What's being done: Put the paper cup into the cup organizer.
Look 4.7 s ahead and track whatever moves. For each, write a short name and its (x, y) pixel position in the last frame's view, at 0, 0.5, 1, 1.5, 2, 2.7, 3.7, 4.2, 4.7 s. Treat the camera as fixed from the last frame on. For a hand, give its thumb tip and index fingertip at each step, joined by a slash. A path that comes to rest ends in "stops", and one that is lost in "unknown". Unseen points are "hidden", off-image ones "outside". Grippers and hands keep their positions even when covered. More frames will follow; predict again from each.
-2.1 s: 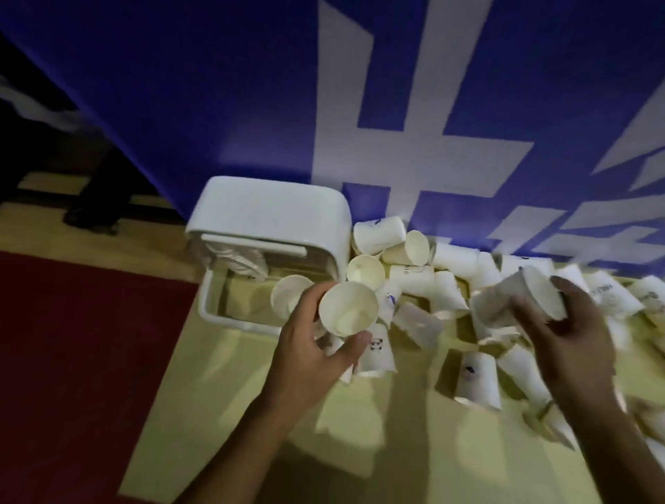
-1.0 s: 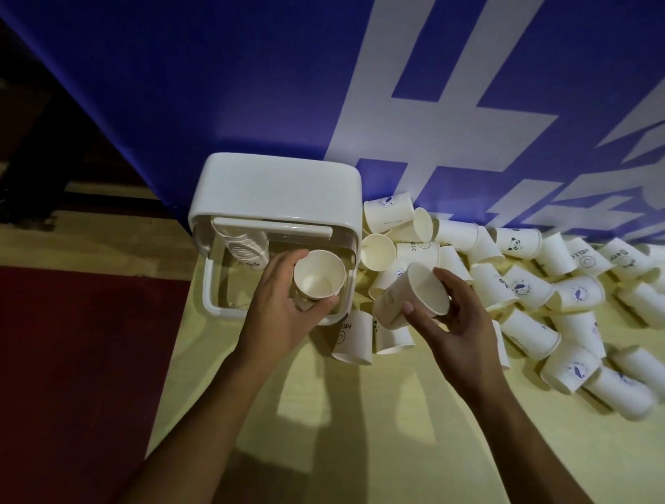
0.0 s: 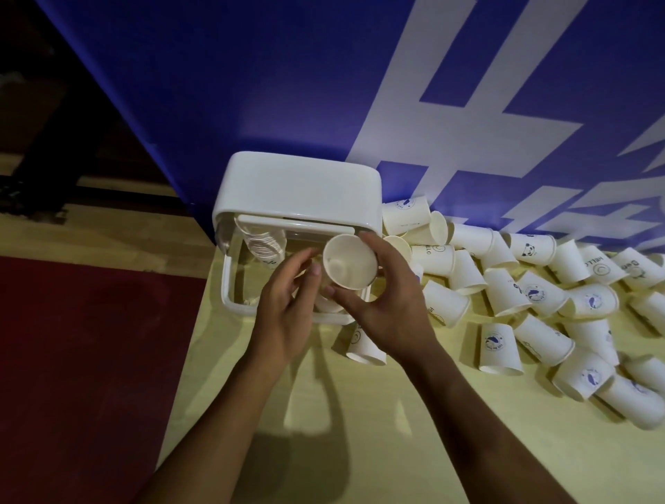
white paper cup with hello print: (349, 264) (336, 277) (335, 278) (334, 266) (340, 240) hidden hidden hidden hidden
stack of white paper cups: (328, 302) (329, 296) (330, 289) (331, 284) (338, 253) stops
white paper cup with dark print: (445, 302) (445, 302) (445, 302) (445, 302) (445, 302) (445, 302) (555, 295) (621, 333) (545, 333)
white paper cup with small print: (647, 373) (647, 373) (647, 373) (647, 373) (647, 373) (647, 373) (647, 373) (651, 382) outside
left hand: (314, 262)/(321, 247) (314, 266)/(324, 251) (317, 273)/(323, 259) (311, 265)/(324, 285) (317, 236)/(327, 261) (438, 322)/(421, 287) (568, 325)/(561, 284) (637, 363)/(605, 315) (563, 366)/(520, 303)
right hand: (329, 289)/(360, 238) (318, 301)/(346, 250) (321, 296)/(345, 261) (318, 288)/(344, 268) (321, 252)/(347, 249) (489, 322)/(502, 306) outside outside outside

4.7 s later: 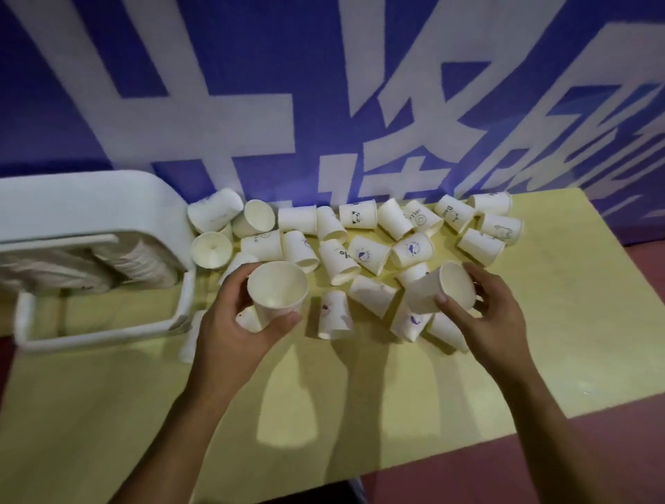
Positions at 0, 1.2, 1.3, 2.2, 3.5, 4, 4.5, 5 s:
white paper cup with dark print: (277, 290) outside outside (18, 308) (59, 314) stops
white paper cup with small print: (439, 289) (62, 307) (65, 309) hidden hidden hidden hidden hidden
paper cup with blue whale logo: (215, 210) (215, 210) (215, 210) (215, 210) (215, 210) (232, 202) (234, 200) (252, 243)
paper cup with cartoon print: (412, 275) (412, 275) (412, 275) (412, 275) (412, 275) (412, 275) (417, 278) (414, 262)
left hand: (298, 316)/(266, 268) outside outside (35, 324)/(5, 284) (179, 299)/(179, 253) (237, 235)/(232, 202) (249, 216)/(231, 192) (267, 264)/(245, 240)
right hand: (438, 297)/(460, 268) (1, 335)/(45, 283) (4, 337)/(51, 287) (10, 303)/(30, 275) (271, 305)/(285, 280) (427, 313)/(425, 296) (414, 277)/(433, 267) (404, 279)/(423, 258)

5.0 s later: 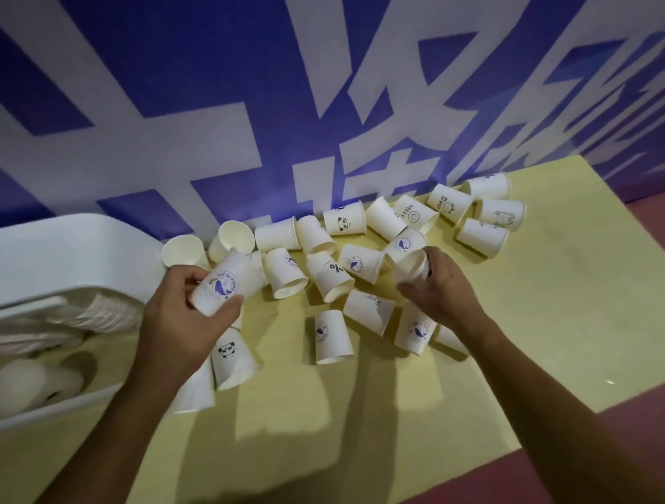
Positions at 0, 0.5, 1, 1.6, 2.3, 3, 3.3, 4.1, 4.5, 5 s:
paper cup with blue whale logo: (221, 284) outside outside outside outside hidden hidden hidden hidden hidden
paper cup with cartoon print: (412, 267) (162, 360) outside (32, 411) outside (20, 384) (21, 383) (13, 384) stops
left hand: (244, 304)/(213, 281) outside outside (14, 403)/outside outside outside outside/(2, 364) (152, 362)/(172, 320) (313, 290)/(346, 264) (339, 293)/(338, 252)
right hand: (402, 290)/(421, 262) (132, 387)/(144, 329) outside outside/(34, 379) outside outside outside/(2, 367) (240, 366)/(274, 322) (424, 307)/(435, 282) (492, 253)/(519, 237)

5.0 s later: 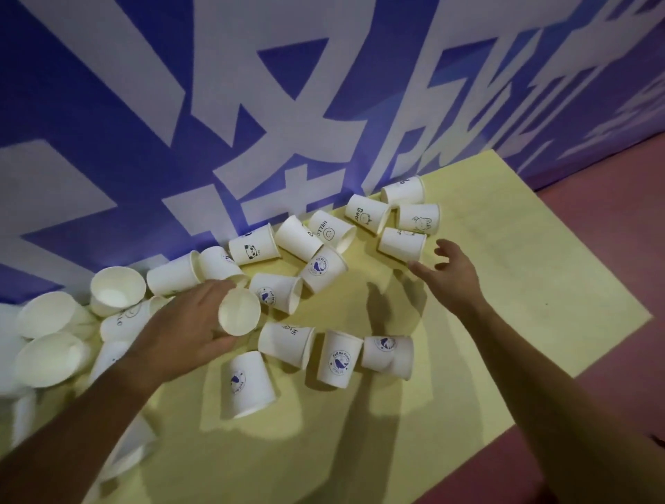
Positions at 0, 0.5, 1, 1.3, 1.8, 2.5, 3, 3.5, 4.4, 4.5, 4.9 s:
paper cup with percent sign: (235, 311) (156, 318) outside outside outside outside outside outside stops
white paper cup with lettering: (402, 245) (401, 246) (262, 289) outside outside outside hidden hidden hidden hidden hidden
left hand: (245, 336)/(238, 289) (186, 336)/(136, 305) outside outside outside outside outside outside outside (111, 433)/(117, 360) (275, 307)/(289, 267)
right hand: (409, 264)/(436, 243) (396, 267)/(418, 234) (246, 301)/(270, 247) outside outside outside outside outside (163, 416)/(180, 372) (240, 388)/(249, 353) (388, 292)/(391, 278)

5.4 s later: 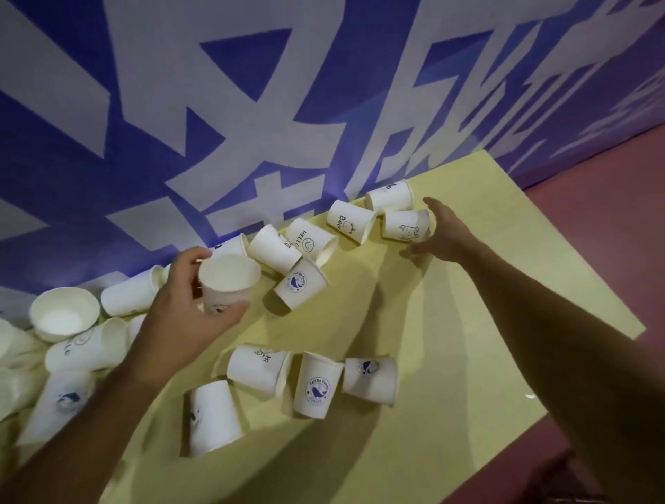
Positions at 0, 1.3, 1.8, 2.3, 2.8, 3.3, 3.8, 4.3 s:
paper cup with blue whale logo: (228, 283) outside outside outside outside outside outside outside
paper cup with animal drawing: (407, 225) outside outside outside hidden hidden hidden hidden
left hand: (247, 305)/(216, 259) outside outside outside outside outside outside outside
right hand: (405, 253)/(427, 203) outside outside outside outside outside outside outside

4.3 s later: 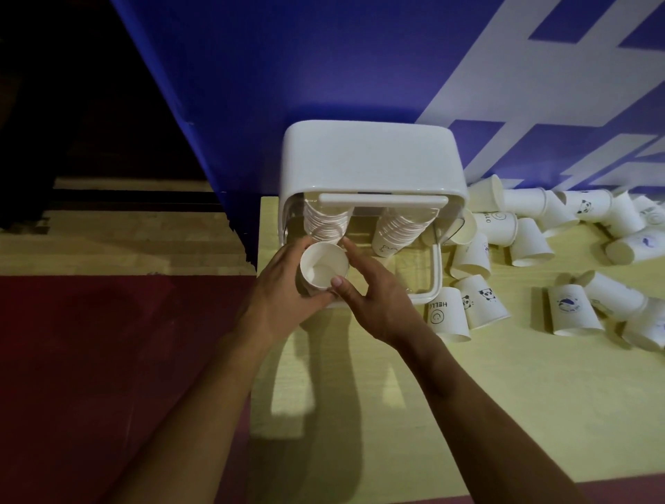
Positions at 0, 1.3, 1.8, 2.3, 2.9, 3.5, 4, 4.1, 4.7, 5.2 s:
paper cup with blue whale logo: (636, 246) (661, 246) outside (642, 229) (464, 299) (279, 289) (251, 291) (253, 291) (324, 251) (323, 258)
paper cup with dog print: hidden outside outside outside (614, 250) (359, 250) (324, 262) (324, 264) hidden hidden
left hand: (337, 293)/(313, 237) (664, 270)/(642, 230) outside (660, 253)/(626, 203) (478, 318)/(444, 261) (301, 318)/(264, 267) (281, 317)/(236, 270) (283, 316)/(236, 266) (340, 279)/(307, 225) (335, 281)/(308, 234)
right hand: (334, 277)/(345, 240) outside outside outside (608, 259)/(630, 219) (345, 273)/(370, 221) (308, 289)/(327, 238) (308, 290)/(326, 242) (335, 274)/(344, 225) (330, 275)/(341, 234)

